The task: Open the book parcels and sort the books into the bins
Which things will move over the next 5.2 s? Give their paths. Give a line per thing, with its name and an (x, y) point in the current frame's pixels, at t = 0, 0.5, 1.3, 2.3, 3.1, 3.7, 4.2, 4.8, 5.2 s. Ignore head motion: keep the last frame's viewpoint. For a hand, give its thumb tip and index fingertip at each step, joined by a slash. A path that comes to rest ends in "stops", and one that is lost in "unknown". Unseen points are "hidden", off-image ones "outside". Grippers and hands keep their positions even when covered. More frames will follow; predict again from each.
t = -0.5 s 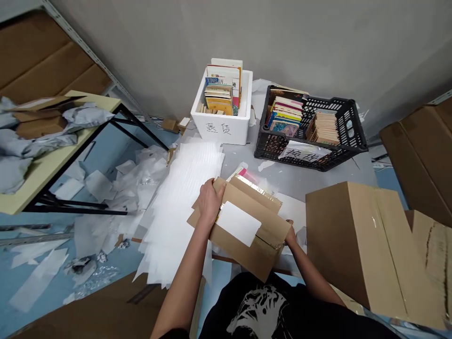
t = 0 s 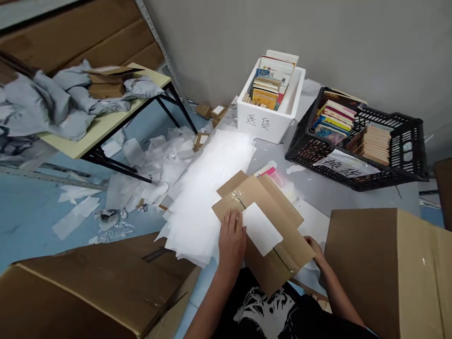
cardboard box with white labels: (263, 229) (265, 230) (256, 226) (257, 222) (258, 225) (258, 226) (260, 223) (262, 221) (269, 221)
black and yellow utility knife: hidden hidden (261, 216) (248, 204) (250, 207) (257, 217) (286, 267) (312, 303) (340, 294)
left hand: (242, 225)/(243, 211) (250, 227)/(248, 209) (252, 223)/(241, 206) (252, 223)/(241, 206) (252, 223)/(241, 205) (252, 223)/(241, 205) (251, 220)/(240, 204) (254, 217)/(238, 198) (256, 214)/(238, 201)

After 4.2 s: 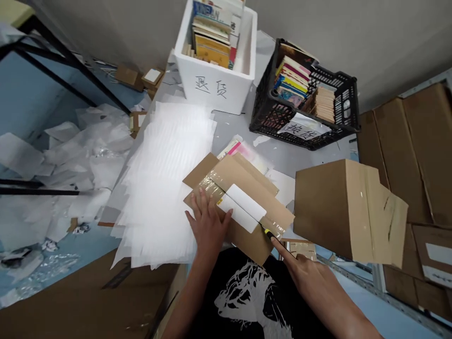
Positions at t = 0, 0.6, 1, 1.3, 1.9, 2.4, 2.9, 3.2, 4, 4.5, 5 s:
cardboard box with white labels: (240, 207) (242, 205) (248, 201) (252, 191) (262, 182) (260, 185) (258, 184) (256, 186) (256, 186) (262, 190) (254, 198)
black and yellow utility knife: (273, 238) (302, 259) (322, 243) (301, 214) (302, 189) (308, 200) (305, 205) (304, 207) (312, 228) (306, 186) (282, 163)
left hand: (230, 208)/(213, 194) (232, 204)/(209, 188) (234, 200)/(210, 191) (236, 190)/(211, 184) (268, 181)/(265, 163) (267, 182)/(264, 164) (270, 184)/(267, 166) (270, 185)/(267, 166) (272, 185)/(269, 167) (260, 197)/(251, 178) (241, 220)/(213, 211)
right hand: (301, 266)/(273, 239) (313, 278)/(302, 253) (329, 262)/(315, 247) (306, 222)/(294, 216) (310, 193)/(299, 190) (312, 213)/(308, 196) (311, 227)/(303, 199) (310, 233)/(303, 202) (319, 256)/(318, 224) (311, 201)/(311, 183) (287, 171)/(285, 172)

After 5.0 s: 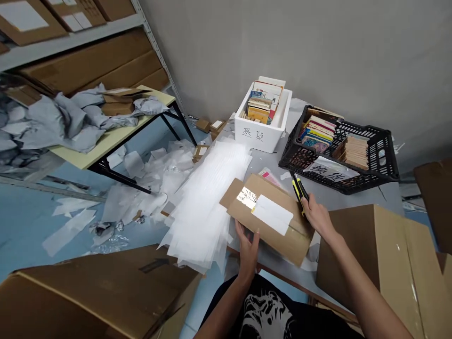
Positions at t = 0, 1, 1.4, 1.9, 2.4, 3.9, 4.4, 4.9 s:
black and yellow utility knife: (300, 193) (289, 175) (283, 174) (286, 176) (297, 181) (302, 222) (309, 231) (309, 231)
left hand: (255, 229)/(235, 218) (264, 216)/(255, 198) (263, 217)/(255, 199) (263, 217)/(254, 199) (263, 217)/(254, 198) (265, 213)/(257, 196) (261, 214)/(252, 195) (258, 210)/(253, 196)
right hand: (303, 200)/(304, 203) (298, 180)/(290, 175) (295, 176)/(285, 173) (305, 178)/(288, 174) (323, 188)/(297, 178) (300, 237)/(301, 223) (275, 215)/(297, 206) (262, 221)/(289, 207)

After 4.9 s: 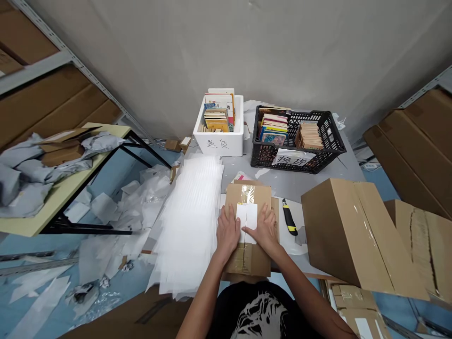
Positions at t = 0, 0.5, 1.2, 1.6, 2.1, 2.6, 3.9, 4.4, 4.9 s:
cardboard box with white labels: (247, 228) (247, 227) (251, 227) (243, 226) (240, 172) (240, 170) (230, 185) (220, 199) (215, 212)
left hand: (237, 218)/(229, 205) (245, 220)/(230, 206) (236, 223)/(229, 205) (222, 219)/(223, 213) (181, 200)/(187, 189) (198, 196)/(192, 189) (240, 240)/(239, 230) (187, 237)/(191, 228) (188, 211)/(174, 202)
right hand: (244, 227)/(266, 204) (248, 224)/(267, 203) (276, 215)/(271, 204) (282, 214)/(276, 205) (301, 197)/(290, 190) (267, 195)/(262, 187) (252, 228)/(249, 214) (239, 258)/(232, 232) unknown

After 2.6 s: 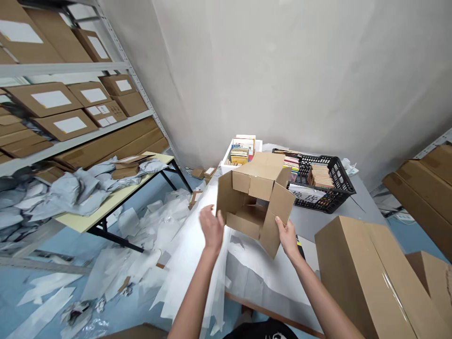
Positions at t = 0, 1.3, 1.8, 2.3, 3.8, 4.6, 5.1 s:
cardboard box with white labels: (256, 198) (244, 211) (234, 222) (227, 236) (265, 164) (270, 166) (271, 167)
plain taped cardboard box: (371, 281) (371, 281) (371, 281) (371, 281) (371, 281) (371, 281) (368, 269)
left hand: (222, 209)/(217, 205) (249, 264)/(249, 255) (209, 242)/(211, 237) (206, 229)/(196, 219) (237, 159)/(228, 149) (245, 165)/(243, 160) (339, 264)/(323, 248)
right hand: (277, 216)/(273, 211) (262, 249)/(260, 237) (247, 286)/(243, 254) unknown

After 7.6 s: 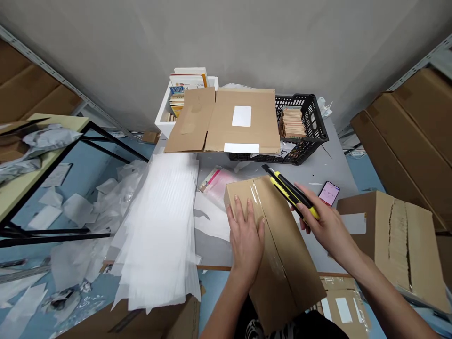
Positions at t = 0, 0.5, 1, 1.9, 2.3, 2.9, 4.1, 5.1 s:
black and yellow utility knife: (291, 192) (270, 196) (263, 196) (264, 204) (265, 208) (287, 264) outside (321, 211)
plain taped cardboard box: (274, 250) (272, 248) (267, 248) (262, 249) (263, 250) (267, 247) (274, 244) (261, 224)
left hand: (261, 219)/(250, 199) (263, 218)/(250, 199) (258, 219)/(247, 200) (255, 220)/(247, 200) (253, 221)/(248, 201) (254, 220)/(245, 201) (258, 220)/(245, 201) (224, 242)/(201, 250)
right hand: (299, 206)/(292, 189) (283, 212)/(272, 194) (275, 221)/(264, 198) (280, 232)/(262, 204) (282, 237)/(262, 208) (321, 310)/(282, 261) outside (335, 220)/(322, 218)

